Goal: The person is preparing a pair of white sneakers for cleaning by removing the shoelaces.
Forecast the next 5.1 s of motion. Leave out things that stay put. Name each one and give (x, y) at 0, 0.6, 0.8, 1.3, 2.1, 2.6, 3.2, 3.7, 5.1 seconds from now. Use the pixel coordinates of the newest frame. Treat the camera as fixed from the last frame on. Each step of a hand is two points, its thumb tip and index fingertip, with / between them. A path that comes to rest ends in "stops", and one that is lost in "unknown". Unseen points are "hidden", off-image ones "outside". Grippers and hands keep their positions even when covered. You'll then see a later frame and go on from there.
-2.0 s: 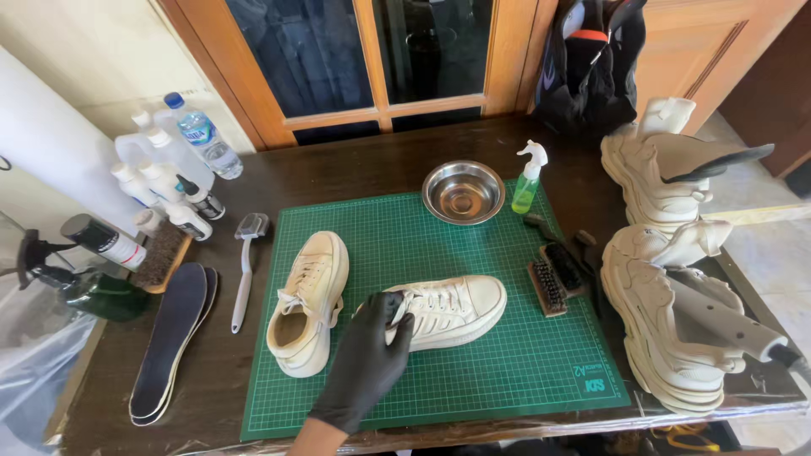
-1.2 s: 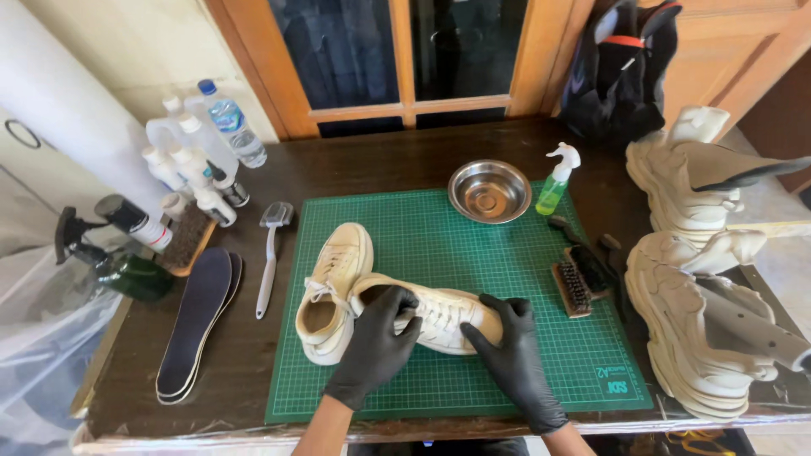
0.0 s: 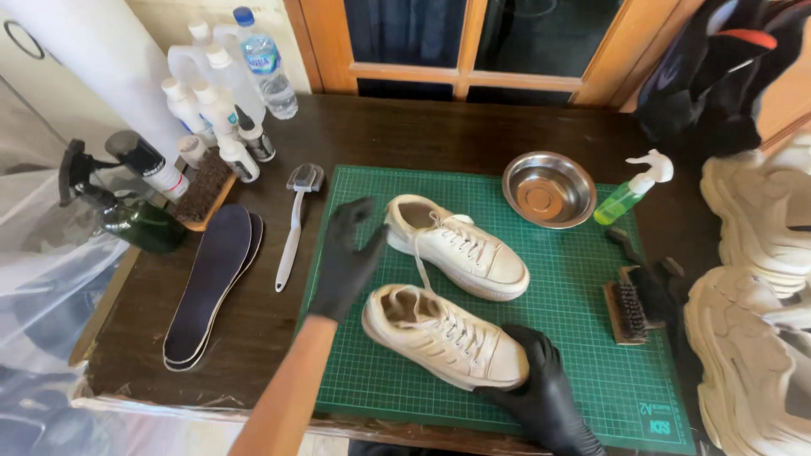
white sneaker: (444, 339) (427, 329) (428, 337) (432, 338) (442, 347) (434, 355) (422, 330) (425, 331) (424, 346)
white shoelace: (459, 332) (422, 318) (402, 298) (423, 297) (421, 303) (420, 307) (363, 240) (469, 275) (422, 319)
left hand: (387, 234)/(375, 209) (422, 307)/(420, 302) (396, 293)/(397, 288) (414, 305)/(395, 240) (427, 313)/(426, 289) (424, 334)/(406, 227) (327, 289)/(301, 175) (418, 307)/(415, 298) (411, 302)/(412, 289)
right hand: (479, 390)/(504, 332) (444, 335)/(451, 292) (416, 312)/(413, 289) (421, 295)/(425, 298) (417, 317)/(418, 298) (419, 321)/(425, 302) (441, 269)/(433, 262) (459, 292)/(450, 280) (424, 312)/(429, 307)

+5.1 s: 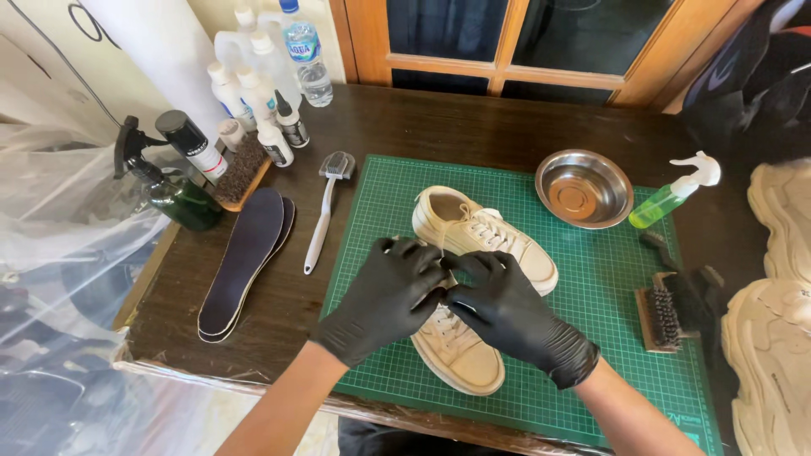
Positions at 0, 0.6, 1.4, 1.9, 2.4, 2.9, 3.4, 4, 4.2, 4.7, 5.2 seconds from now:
white sneaker: (450, 336) (464, 317) (484, 318) (492, 326) (489, 324) (489, 320) (486, 316) (464, 310) (470, 318) (470, 318) (477, 329)
white shoelace: (446, 310) (462, 310) (479, 306) (469, 295) (483, 287) (494, 277) (507, 274) (478, 307) (474, 311) (466, 314) (470, 319)
left hand: (439, 291)/(441, 278) (441, 290)/(442, 278) (481, 291)/(487, 278) (464, 299)/(471, 271) (470, 290)/(480, 283) (458, 287)/(462, 283) (468, 321)/(464, 291) (440, 297)/(443, 275) (460, 320)/(464, 293) (459, 341)/(460, 321) (458, 325)/(458, 318)
right hand: (451, 302)/(457, 298) (495, 287)/(509, 301) (485, 285)/(490, 286) (487, 279)/(483, 283) (510, 278)/(507, 276) (532, 263)/(528, 267) (526, 279)/(530, 247) (493, 312)/(485, 303) (485, 321)/(479, 305) (491, 325)/(462, 309) (463, 316)/(461, 324)

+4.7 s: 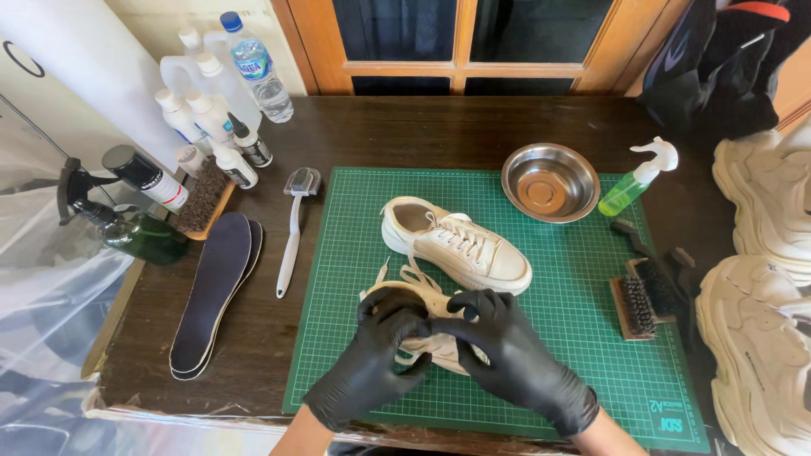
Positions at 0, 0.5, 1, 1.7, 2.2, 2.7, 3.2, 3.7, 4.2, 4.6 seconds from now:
white sneaker: (437, 333) (445, 344) (441, 346) (445, 337) (443, 337) (447, 337) (454, 334) (454, 334) (437, 330) (431, 329)
white shoelace: (433, 329) (438, 334) (431, 331) (437, 319) (430, 343) (436, 339) (433, 308) (434, 310) (411, 271) (421, 278)
left hand: (429, 357)/(427, 338) (425, 342)/(423, 336) (422, 344)/(421, 343) (420, 343)/(421, 343) (421, 342)/(421, 342) (430, 350)/(426, 334) (436, 350)/(424, 341) (437, 322)/(435, 309) (382, 262)/(386, 261) (409, 292)/(404, 240)
right hand: (460, 337)/(428, 325) (432, 331)/(430, 339) (437, 332)/(428, 329) (428, 298)/(426, 296) (429, 332)/(430, 325) (437, 334)/(416, 310) (412, 260)/(416, 264) (436, 272)/(428, 260) (443, 341)/(456, 302) (445, 341)/(455, 304)

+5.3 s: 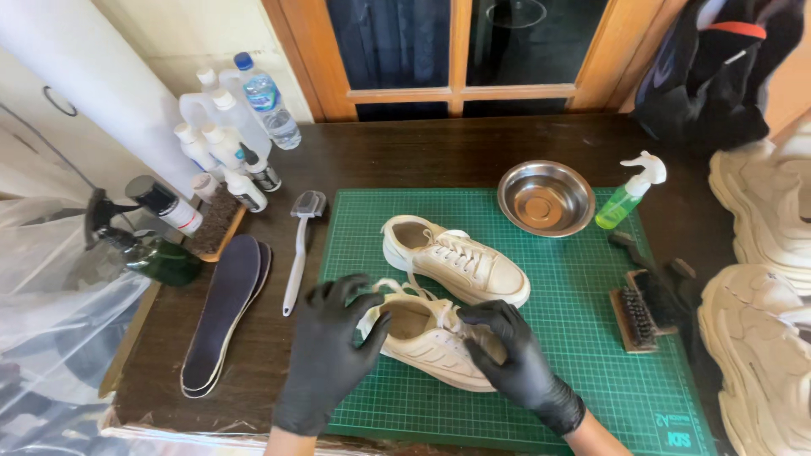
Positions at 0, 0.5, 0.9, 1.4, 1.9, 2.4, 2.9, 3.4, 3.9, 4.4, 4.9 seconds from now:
white shoelace: (424, 304) (438, 312) (431, 310) (417, 310) (408, 309) (373, 327) (460, 298) (524, 295) (461, 311) (435, 334) (434, 337)
left hand: (392, 316)/(386, 299) (433, 321)/(417, 336) (429, 343)/(438, 316) (427, 347)/(429, 327) (408, 324)/(417, 321) (321, 306)/(305, 299) (435, 336)/(428, 287) (434, 342)/(419, 280) (421, 328)/(419, 296) (417, 345)/(425, 294) (420, 340)/(419, 286)
right hand: (467, 338)/(462, 317) (451, 333)/(455, 306) (436, 340)/(449, 317) (407, 324)/(407, 311) (441, 328)/(450, 311) (439, 321)/(440, 320) (492, 304)/(489, 247) (602, 286)/(608, 248) (482, 311)/(480, 300) (430, 333)/(431, 319) (453, 403)/(459, 373)

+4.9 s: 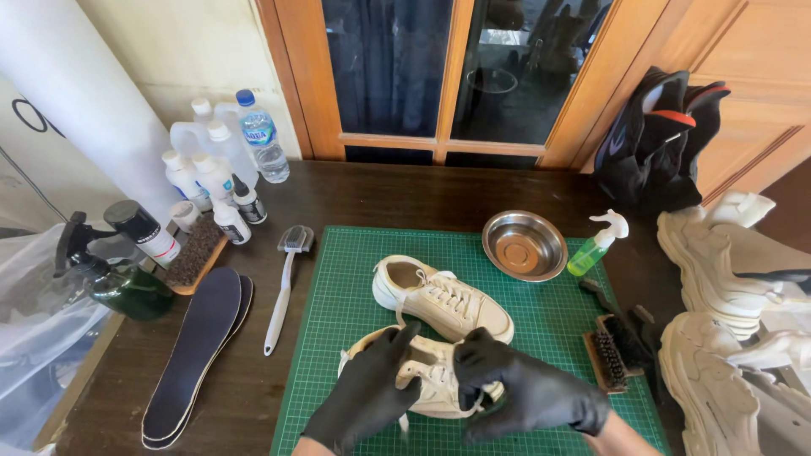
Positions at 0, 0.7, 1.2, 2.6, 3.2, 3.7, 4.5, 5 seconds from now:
white shoelace: (444, 376) (533, 362) (386, 376) (440, 366) (460, 368) (458, 367) (540, 349) (445, 375)
left hand: (419, 380)/(417, 326) (427, 379)/(430, 329) (423, 348)/(420, 341) (438, 378)/(426, 347) (439, 384)/(425, 344) (430, 383)/(417, 339) (436, 382)/(427, 343) (441, 397)/(443, 341)
right hand: (465, 444)/(468, 412) (568, 399)/(598, 404) (390, 380)/(388, 373) (451, 353)/(447, 353) (473, 347)/(477, 362) (498, 354)/(493, 342) (573, 308)/(582, 315) (445, 385)/(449, 366)

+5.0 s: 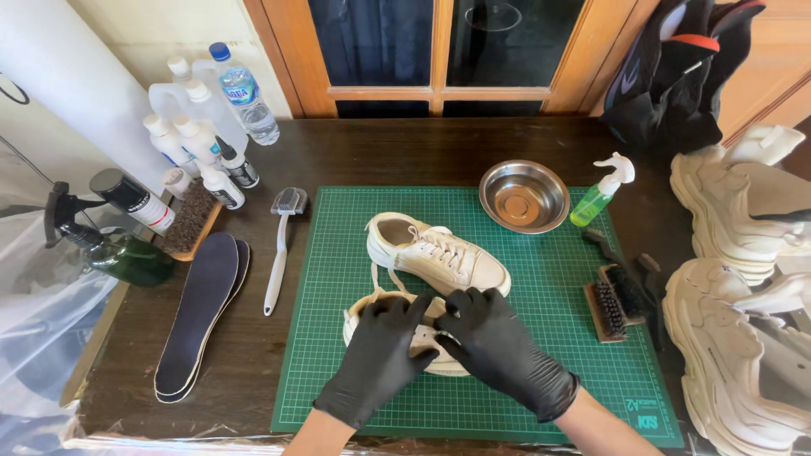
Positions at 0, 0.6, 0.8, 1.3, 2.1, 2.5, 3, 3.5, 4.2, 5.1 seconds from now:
white shoelace: (438, 329) (446, 313) (454, 332) (454, 329) (499, 361) (524, 333) (497, 259) (402, 335) (328, 285) (491, 299)
left hand: (435, 351)/(435, 297) (431, 347)/(427, 287) (432, 349)/(423, 284) (432, 345)/(421, 284) (432, 343)/(421, 283) (432, 346)/(425, 286) (434, 348)/(433, 292) (423, 296)/(425, 295) (256, 273)/(268, 304) (409, 317)/(415, 280)
right hand: (438, 339)/(442, 321) (447, 331)/(446, 326) (445, 342)/(455, 339) (455, 368)/(467, 349) (541, 405)/(545, 396) (602, 349)/(596, 352) (521, 248)/(518, 262) (457, 279)/(450, 274) (455, 316)/(460, 315) (596, 272)/(577, 237)

